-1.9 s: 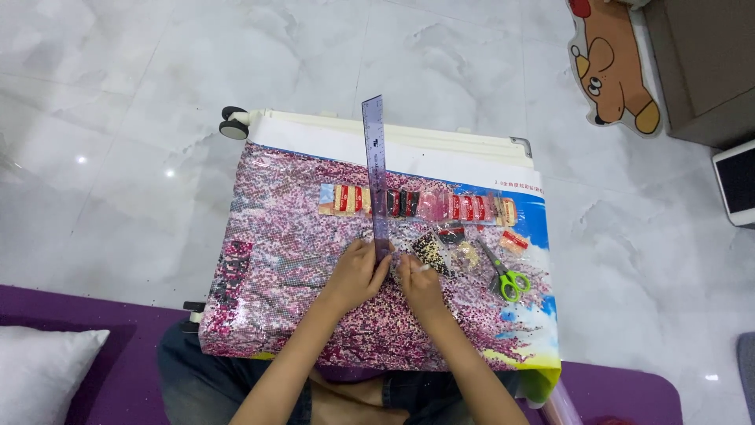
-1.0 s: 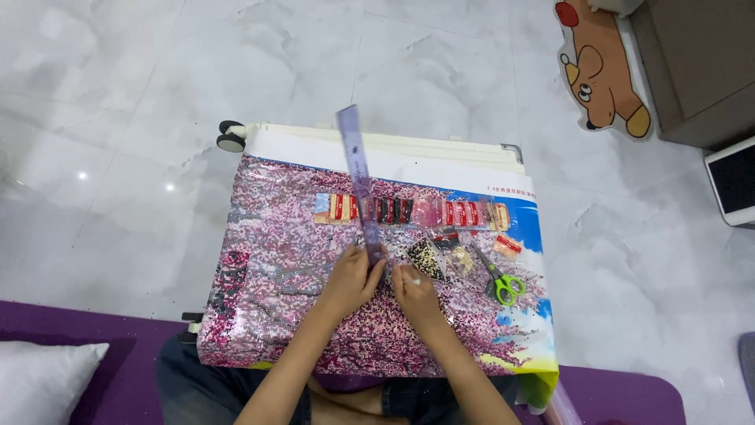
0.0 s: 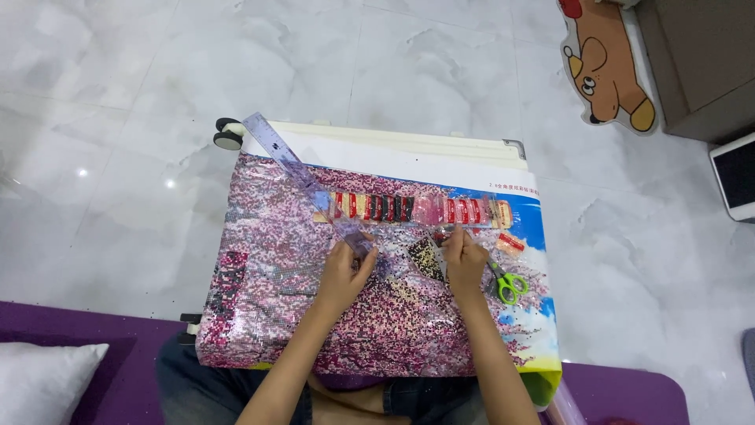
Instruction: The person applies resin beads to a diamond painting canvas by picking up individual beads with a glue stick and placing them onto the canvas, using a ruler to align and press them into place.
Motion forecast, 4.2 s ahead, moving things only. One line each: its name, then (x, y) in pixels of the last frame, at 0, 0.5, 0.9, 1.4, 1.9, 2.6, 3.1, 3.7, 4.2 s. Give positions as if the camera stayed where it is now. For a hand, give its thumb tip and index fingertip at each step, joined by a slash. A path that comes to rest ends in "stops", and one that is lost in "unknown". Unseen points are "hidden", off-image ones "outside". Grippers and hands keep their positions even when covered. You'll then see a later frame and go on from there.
translucent purple ruler: (311, 189) (348, 185) (356, 185) (356, 185) (396, 185) (434, 209) (426, 198) (361, 179) (366, 181)
white glue stick pen: (462, 231) (415, 272) (412, 271) (412, 272) (444, 271) (457, 229) (452, 230) (426, 264) (419, 269)
left hand: (375, 251)/(372, 242) (385, 262)/(380, 253) (383, 261)/(380, 252) (382, 261)/(381, 252) (372, 261)/(375, 255) (393, 279)/(378, 252) (381, 257)/(376, 252) (383, 259)/(384, 249) (385, 262)/(383, 249)
right hand: (456, 228)/(441, 249) (414, 257)/(402, 278) (414, 256)/(401, 277) (415, 258)/(400, 278) (446, 253)/(419, 271) (451, 225)/(437, 244) (447, 227)/(435, 249) (430, 249)/(409, 273) (408, 258)/(400, 276)

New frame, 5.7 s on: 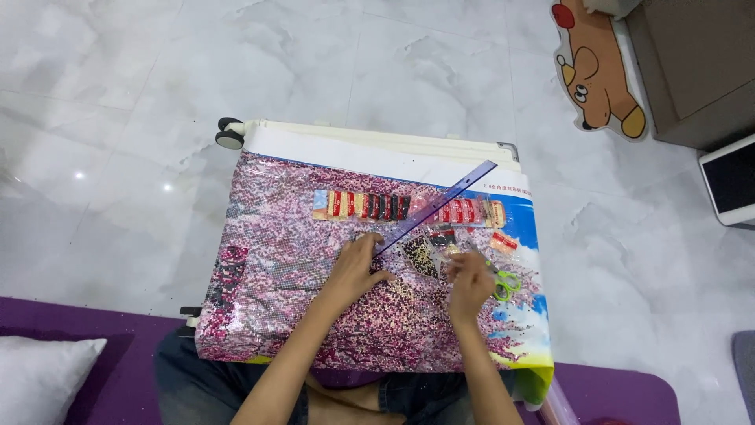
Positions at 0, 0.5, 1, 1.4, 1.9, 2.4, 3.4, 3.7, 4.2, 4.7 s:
translucent purple ruler: (434, 208) (379, 169) (378, 173) (366, 170) (373, 171) (376, 170) (375, 169) (375, 168) (373, 167) (339, 173)
white glue stick pen: (462, 262) (399, 310) (404, 294) (434, 294) (460, 255) (444, 242) (443, 235) (446, 226) (457, 227) (413, 262)
left hand: (390, 276)/(381, 238) (363, 239)/(368, 234) (361, 239)/(367, 238) (358, 236)/(365, 236) (361, 236)/(368, 236) (363, 235)/(374, 239) (363, 238)/(373, 238) (363, 238)/(372, 237) (361, 237)/(373, 236) (375, 247)/(375, 236)
right hand: (476, 251)/(449, 258) (384, 297)/(392, 275) (382, 277)/(395, 242) (419, 260)/(425, 257) (473, 231)/(456, 215) (446, 219)/(437, 241) (440, 220)/(434, 238) (431, 220)/(431, 228) (454, 219)/(440, 238) (412, 248)/(399, 271)

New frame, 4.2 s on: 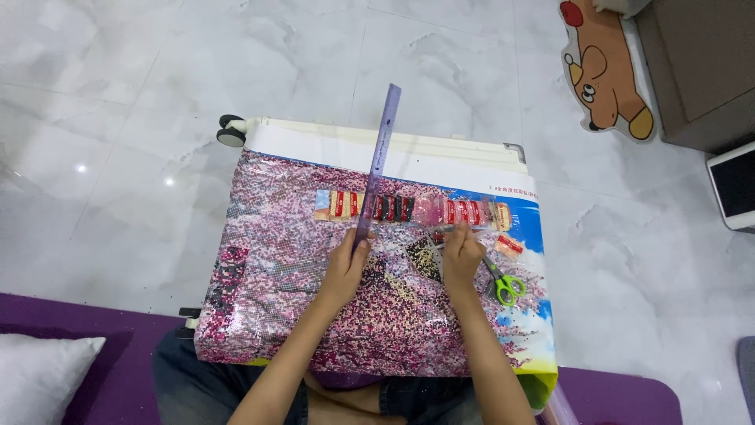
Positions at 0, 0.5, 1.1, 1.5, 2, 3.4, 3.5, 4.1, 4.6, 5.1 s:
translucent purple ruler: (376, 169) (342, 175) (358, 178) (357, 178) (332, 183) (322, 189) (323, 189) (321, 188) (326, 184) (326, 180)
white glue stick pen: (461, 230) (416, 265) (410, 258) (411, 259) (448, 248) (459, 231) (461, 231) (450, 235) (452, 233) (443, 262)
left hand: (364, 241)/(375, 239) (378, 251)/(378, 239) (380, 252)/(377, 242) (380, 253)/(376, 243) (375, 248)/(373, 240) stops
right hand: (459, 222)/(444, 241) (415, 252)/(402, 274) (403, 250)/(397, 272) (405, 249)/(397, 269) (457, 235)/(430, 253) (459, 226)/(444, 247) (461, 226)/(446, 247) (443, 231)/(439, 251) (458, 233)/(442, 255) (452, 244)/(431, 262)

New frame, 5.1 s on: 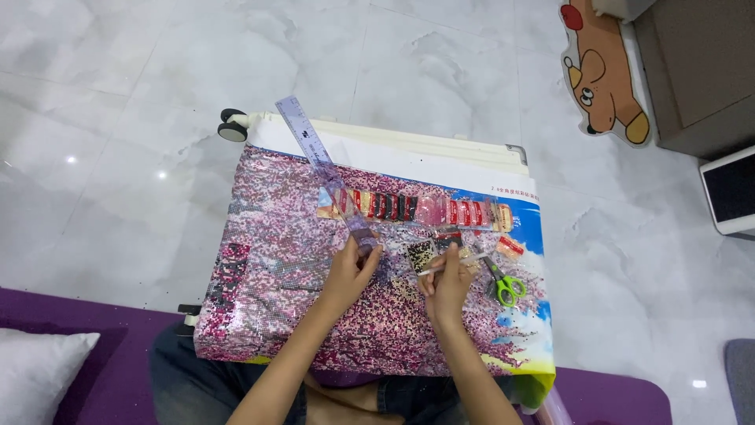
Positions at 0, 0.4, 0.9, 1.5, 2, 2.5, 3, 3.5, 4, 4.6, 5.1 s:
translucent purple ruler: (330, 179) (346, 178) (359, 176) (363, 176) (360, 177) (361, 176) (359, 175) (361, 177) (360, 175) (355, 188) (381, 207)
white glue stick pen: (446, 264) (423, 263) (415, 259) (411, 257) (402, 248) (402, 246) (404, 246) (398, 246) (401, 245) (467, 269) (463, 246)
left hand: (379, 245)/(377, 237) (380, 250)/(379, 240) (381, 252)/(380, 242) (382, 252)/(381, 241) (382, 253)/(378, 242) (383, 253)/(379, 242) (382, 253)/(380, 241) (382, 254)/(380, 241) (382, 251)/(380, 240) (369, 264)/(370, 259) (378, 285)/(376, 277)
right hand: (455, 246)/(434, 264) (422, 251)/(409, 272) (410, 249)/(401, 270) (404, 248)/(397, 269) (397, 244)/(395, 263) (399, 243)/(400, 268) (398, 242)/(397, 267) (392, 243)/(395, 264) (396, 240)/(396, 266) (478, 254)/(453, 268) (469, 237)/(448, 253)

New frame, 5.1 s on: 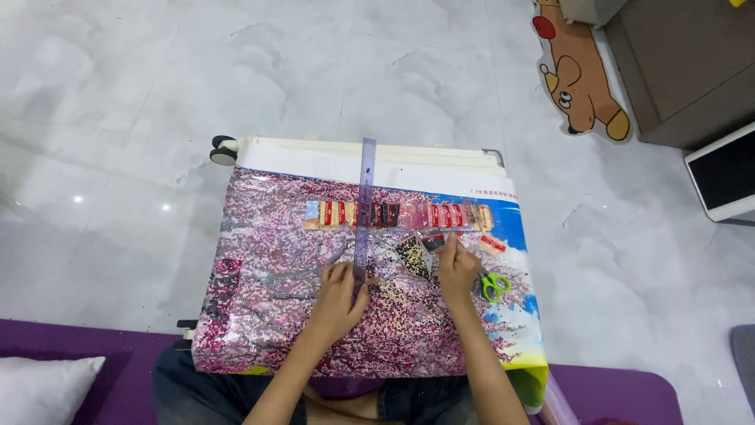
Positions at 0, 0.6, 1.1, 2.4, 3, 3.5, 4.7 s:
translucent purple ruler: (365, 213) (365, 213) (346, 206) (341, 207) (364, 214) (349, 212) (329, 213)
white glue stick pen: (446, 244) (437, 233) (438, 232) (398, 279) (448, 282) (407, 322) (425, 312)
right hand: (450, 236)/(433, 253) (435, 226)/(427, 244) (436, 225)/(427, 245) (385, 267)/(388, 282) (437, 268)/(417, 281) (390, 309)/(386, 282) (409, 283)/(399, 270)

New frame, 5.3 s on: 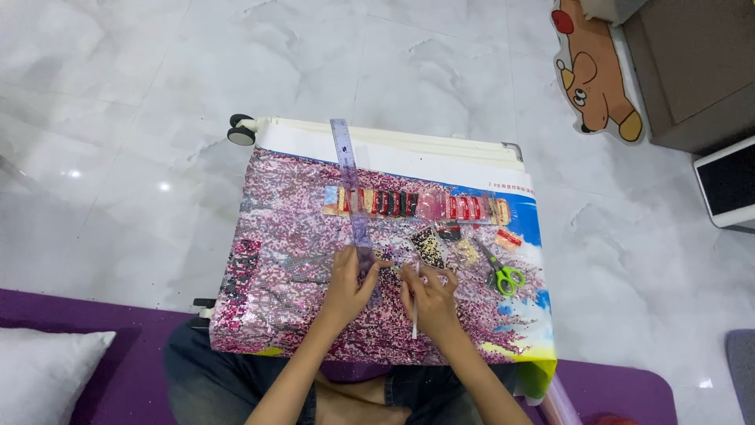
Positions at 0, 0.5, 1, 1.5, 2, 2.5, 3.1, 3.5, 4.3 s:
translucent purple ruler: (353, 198) (351, 202) (379, 204) (387, 203) (368, 203) (332, 181) (356, 174) stops
white glue stick pen: (415, 301) (421, 303) (471, 252) (461, 218) (459, 217) (435, 243) (424, 243) stops
left hand: (378, 266)/(374, 265) (377, 264)/(375, 261) (387, 271)/(380, 263) (388, 272)/(381, 264) (382, 264)/(380, 261) (382, 246)/(379, 242) (393, 241)/(388, 227) stops
right hand: (406, 283)/(401, 266) (403, 285)/(400, 264) (478, 246)/(451, 242) (449, 208)/(441, 223) (449, 206)/(444, 232) (432, 231)/(419, 252) (418, 236)/(413, 259) stops

